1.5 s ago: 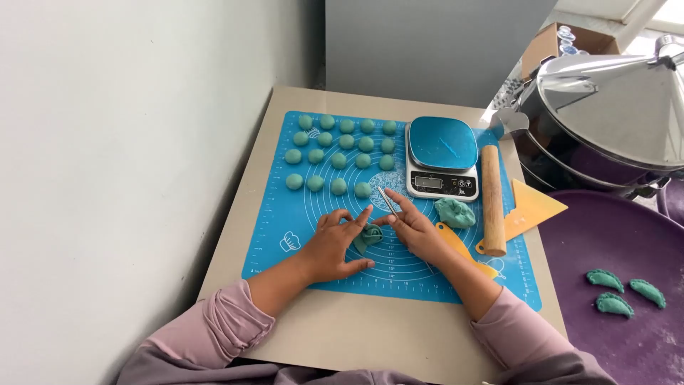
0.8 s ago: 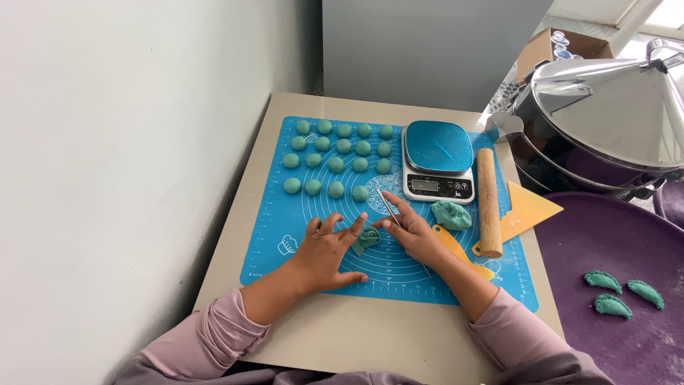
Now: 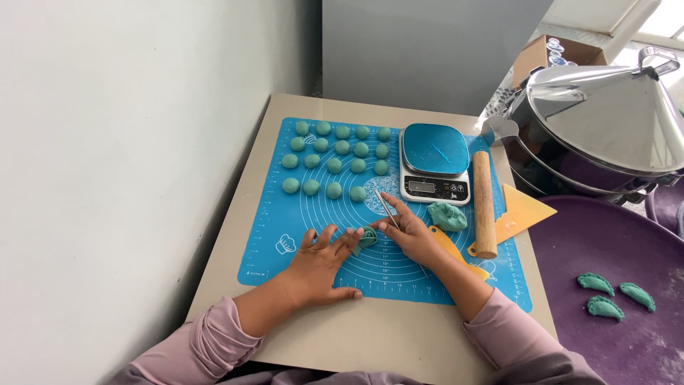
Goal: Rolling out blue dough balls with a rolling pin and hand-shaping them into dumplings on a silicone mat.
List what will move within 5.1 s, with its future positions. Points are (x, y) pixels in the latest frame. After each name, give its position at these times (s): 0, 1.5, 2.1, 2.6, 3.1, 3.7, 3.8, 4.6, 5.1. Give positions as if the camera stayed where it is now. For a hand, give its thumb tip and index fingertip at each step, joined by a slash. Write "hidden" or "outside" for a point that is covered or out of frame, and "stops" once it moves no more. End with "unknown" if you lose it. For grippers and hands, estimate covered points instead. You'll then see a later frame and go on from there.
thin metal stick: (389, 213) (389, 208) (390, 210) (408, 226) (355, 240) (362, 253) (364, 256) (364, 259) (360, 261)
left hand: (363, 297)/(360, 232) (369, 308)/(375, 248) (371, 304)/(373, 256) (354, 253)/(360, 242) (346, 225)/(349, 226) (338, 219)/(338, 215) (340, 224)/(343, 218) (342, 245)/(352, 224) (336, 250)/(344, 229)
right hand: (382, 225)/(381, 191) (381, 222)/(381, 190) (382, 223)/(382, 192) (407, 222)/(393, 199) (367, 259)/(360, 241) (376, 274)/(381, 276) (377, 274)/(388, 284) (369, 274)/(381, 284) (360, 279)/(375, 285)

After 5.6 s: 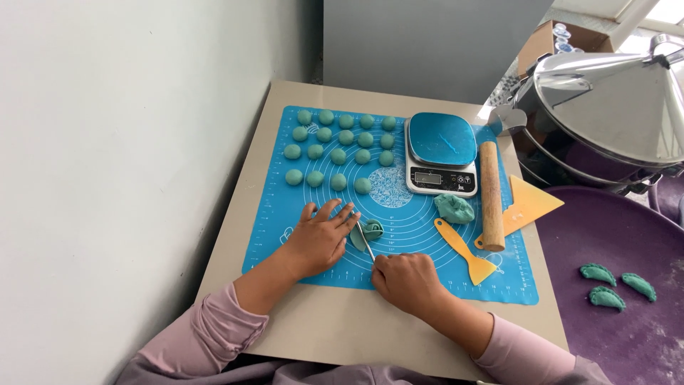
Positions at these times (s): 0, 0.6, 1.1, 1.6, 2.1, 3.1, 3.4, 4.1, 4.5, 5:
thin metal stick: (370, 250) (361, 253) (357, 256) (366, 252) (359, 258) (360, 258) (409, 228) (425, 226) (409, 203) (409, 203)
left hand: (343, 236)/(358, 215) (339, 242)/(353, 225) (338, 242)/(355, 226) (342, 239)/(364, 218) (339, 235)/(352, 221) (344, 231)/(357, 215) (343, 224)/(354, 206) (360, 219)/(358, 214) stops
right hand: (373, 265)/(386, 276) (359, 274)/(375, 280) (353, 278)/(369, 281) (372, 266)/(382, 275) (354, 271)/(371, 278) (366, 267)/(379, 278) (414, 243)/(422, 256) (397, 242)/(406, 246) (393, 241)/(388, 225) (390, 240)/(382, 222)

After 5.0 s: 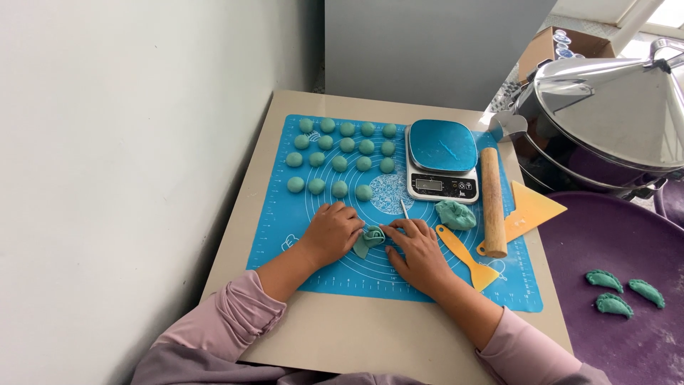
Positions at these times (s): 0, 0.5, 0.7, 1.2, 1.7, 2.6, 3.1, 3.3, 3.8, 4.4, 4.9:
left hand: (361, 229)/(360, 228) (362, 230)/(362, 228) (362, 228)/(364, 226) (363, 229)/(362, 228) (362, 230)/(361, 227) (359, 234)/(357, 233) (361, 233)/(363, 226) (356, 239)/(361, 218) (358, 235)/(364, 214) (358, 236)/(357, 210) (359, 236)/(362, 209)

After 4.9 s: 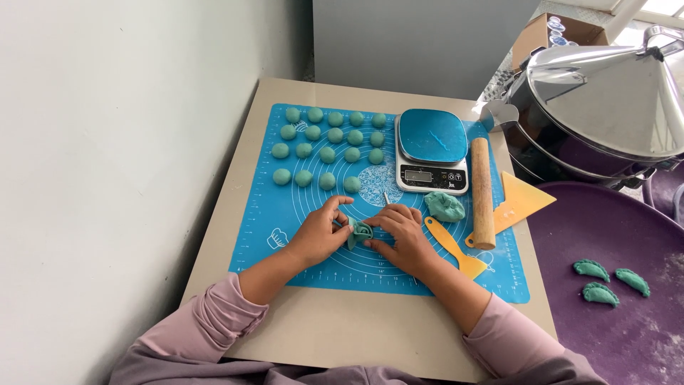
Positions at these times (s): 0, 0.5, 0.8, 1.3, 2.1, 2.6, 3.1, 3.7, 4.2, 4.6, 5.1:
rose-shaped blue dough dumpling: (359, 232) (363, 241) (363, 241) (364, 241) (363, 245) stops
left hand: (347, 228)/(350, 200) (353, 233)/(360, 203) (354, 232)/(364, 200) (356, 231)/(364, 199) (359, 233)/(371, 202) (359, 236)/(370, 209) (355, 236)/(367, 209) (351, 242)/(366, 212) (353, 242)/(366, 217) (353, 241)/(365, 218) (348, 248)/(365, 220)
right hand: (365, 241)/(365, 222) (360, 259)/(375, 252) (362, 259)/(374, 249) (369, 256)/(376, 238) (373, 230)/(369, 222) (376, 229)/(370, 226) (371, 235)/(374, 236) (373, 239)/(376, 239) (370, 250)/(373, 241) stops

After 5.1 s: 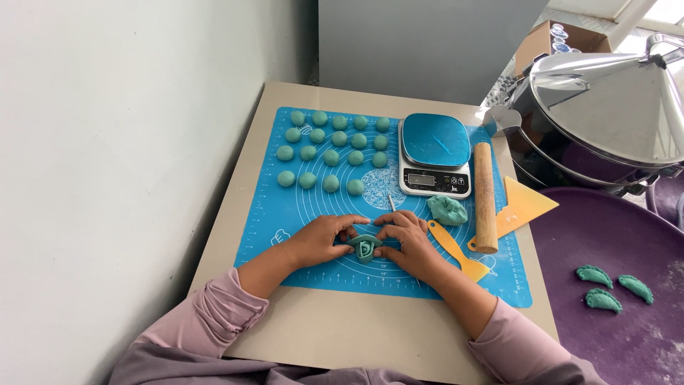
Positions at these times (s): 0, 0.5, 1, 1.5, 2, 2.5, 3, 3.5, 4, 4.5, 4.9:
left hand: (351, 249)/(368, 221) (349, 246)/(361, 222) (350, 241)/(360, 222) (356, 241)/(362, 226) (356, 239)/(362, 227) (351, 250)/(361, 223) (350, 258)/(363, 224) (355, 242)/(359, 227) (360, 240)/(362, 239) stops
right hand: (373, 251)/(377, 244) (374, 249)/(378, 246) (376, 246)/(378, 251) (375, 241)/(379, 244) (377, 248)/(378, 251) (377, 255)/(378, 256) (381, 260)/(376, 261) (382, 246)/(380, 244) (374, 240)/(370, 238) stops

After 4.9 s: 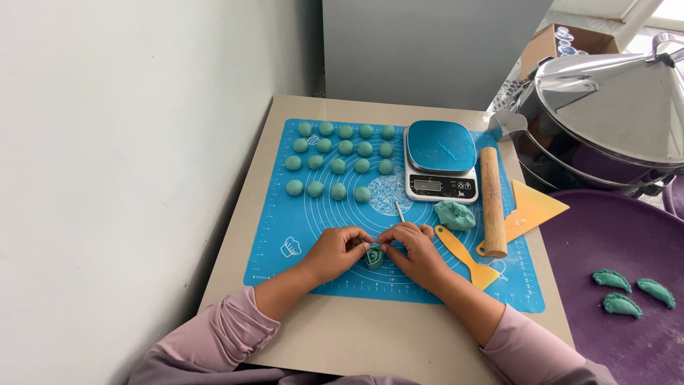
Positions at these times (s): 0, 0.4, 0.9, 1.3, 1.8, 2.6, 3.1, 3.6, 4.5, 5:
rose-shaped blue dough dumpling: (374, 257) (373, 257) (373, 258) (373, 257) (371, 257) (595, 269) (653, 358) (651, 358) (645, 358) (645, 358)
blue dough ball: (362, 194) (362, 194) (362, 194) (362, 194) (362, 194) (362, 194) (362, 194) (362, 194) (349, 231) (359, 240)
left hand: (366, 244)/(372, 245) (365, 242)/(371, 246) (361, 256)/(369, 247) (368, 250)/(371, 247) (359, 254)/(367, 245) (348, 250)/(360, 237) (351, 245)/(359, 233) (353, 232)/(363, 222) (361, 234)/(360, 228) (366, 242)/(365, 231)
right hand: (382, 244)/(378, 243) (378, 245)/(376, 245) (383, 254)/(378, 248) (383, 251)/(378, 245) (377, 272)/(376, 242) (581, 274)/(610, 267) (636, 362)/(680, 344) (588, 265)/(600, 255) (351, 246)/(345, 226) (387, 249)/(384, 229)

